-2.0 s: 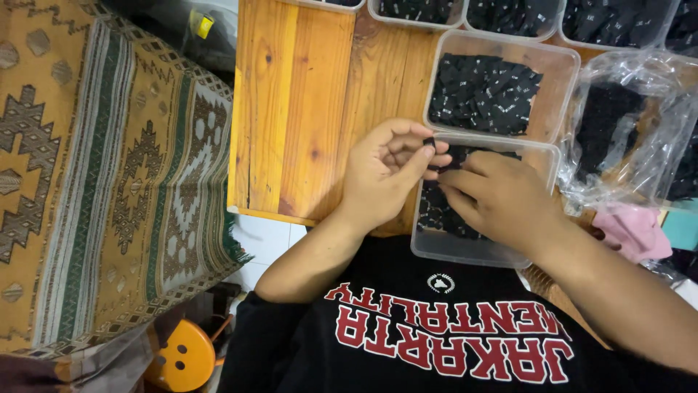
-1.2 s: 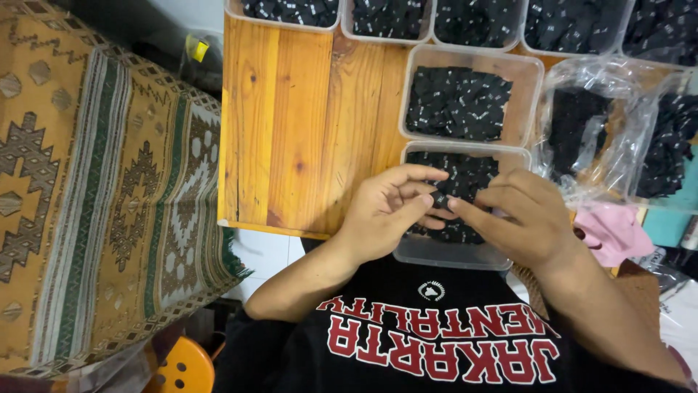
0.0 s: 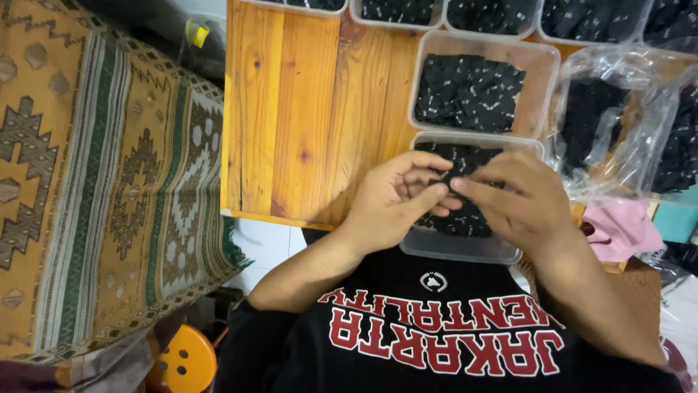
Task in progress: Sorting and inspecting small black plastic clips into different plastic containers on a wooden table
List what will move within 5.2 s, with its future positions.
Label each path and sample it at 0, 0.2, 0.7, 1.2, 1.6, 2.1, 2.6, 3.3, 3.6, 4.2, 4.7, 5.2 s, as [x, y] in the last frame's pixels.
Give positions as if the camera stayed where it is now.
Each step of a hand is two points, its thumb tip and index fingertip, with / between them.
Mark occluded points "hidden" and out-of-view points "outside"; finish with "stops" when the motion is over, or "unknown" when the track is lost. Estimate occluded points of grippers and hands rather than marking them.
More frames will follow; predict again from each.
bunch of small black clips: [445, 181] [422, 158] [416, 142] [423, 143] [427, 144] [428, 146] [395, 107] [413, 103] [425, 120] [421, 92] stops
left hand: [446, 191]/[451, 169] [419, 165]/[423, 147] [406, 145]/[410, 135] [414, 150]/[430, 129] [432, 152]/[435, 134] [421, 153]/[439, 136] [414, 112]/[417, 88] [431, 99]/[448, 87] [448, 117]/[464, 103] [423, 95]/[441, 76] [417, 94]/[439, 77] [415, 96]/[438, 79]
right hand: [477, 179]/[456, 183] [458, 174]/[454, 149] [430, 220]/[433, 207] [454, 191]/[450, 185] [505, 170]/[504, 163] [511, 172]/[507, 159] [525, 161]/[526, 157] [442, 187]/[436, 168] [439, 219]/[439, 217] [447, 215]/[441, 194] [448, 205]/[438, 188] [454, 170]/[456, 184]

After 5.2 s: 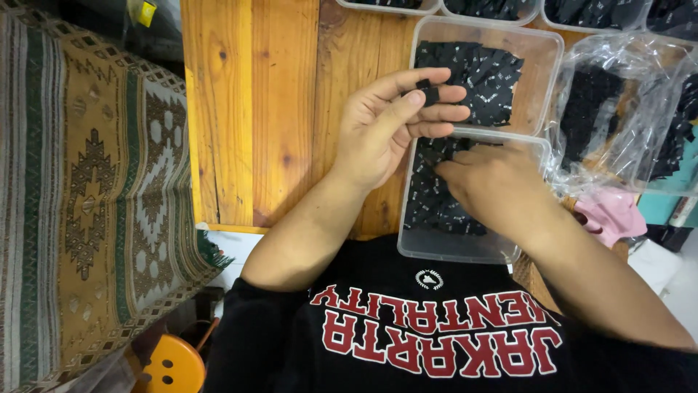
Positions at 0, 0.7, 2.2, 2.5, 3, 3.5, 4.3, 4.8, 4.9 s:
bunch of small black clips: [428, 93] [429, 94] [442, 174] [440, 174] [446, 188] [440, 187] [443, 184] [451, 184] [453, 186]
small black clip with white print: hidden hidden hidden [475, 198] [482, 202] [486, 197] [487, 191] [505, 188] [491, 198]
left hand: [420, 95]/[444, 74] [421, 97]/[446, 76] [450, 179]/[467, 159] [450, 177]/[466, 157] [470, 203]/[476, 181] [471, 199]/[471, 185] [438, 173]/[465, 174] [436, 164]/[480, 167] [438, 169]/[478, 169]
right hand: [454, 168]/[456, 183] [452, 172]/[434, 159] [482, 199]/[483, 196] [474, 213]/[477, 187] [478, 220]/[486, 187] [486, 208]/[487, 185] [508, 193]/[496, 167] [503, 199]/[509, 174] [492, 204]/[497, 183]

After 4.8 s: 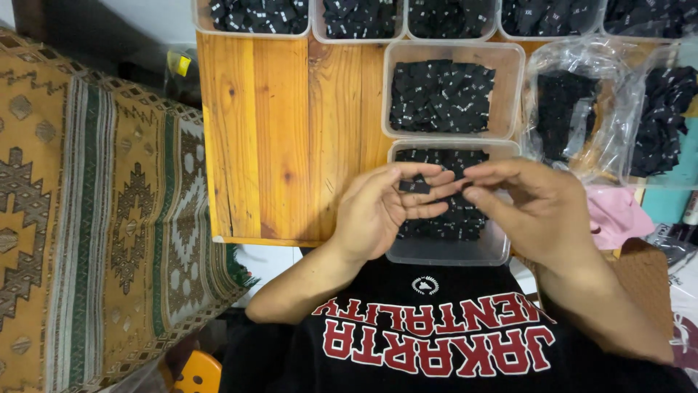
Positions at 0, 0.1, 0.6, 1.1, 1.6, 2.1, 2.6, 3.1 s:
bunch of small black clips: [414, 184] [419, 187] [424, 190] [435, 191] [436, 192] [410, 160] [408, 162] [402, 157]
small black clip with white print: [465, 186] [450, 194] hidden hidden hidden hidden hidden hidden
left hand: [399, 168]/[439, 168] [403, 172]/[441, 170] [412, 178]/[447, 172] [438, 193]/[449, 165] [421, 189]/[449, 170] [407, 163]/[419, 141] [403, 163]/[416, 142] [394, 159]/[409, 136]
right hand: [464, 196]/[467, 172] [452, 200]/[452, 180] [492, 173]/[498, 158] [509, 176]/[518, 160] [461, 191]/[462, 178] [516, 161]/[520, 148] [514, 164]/[516, 150] [511, 167]/[508, 153]

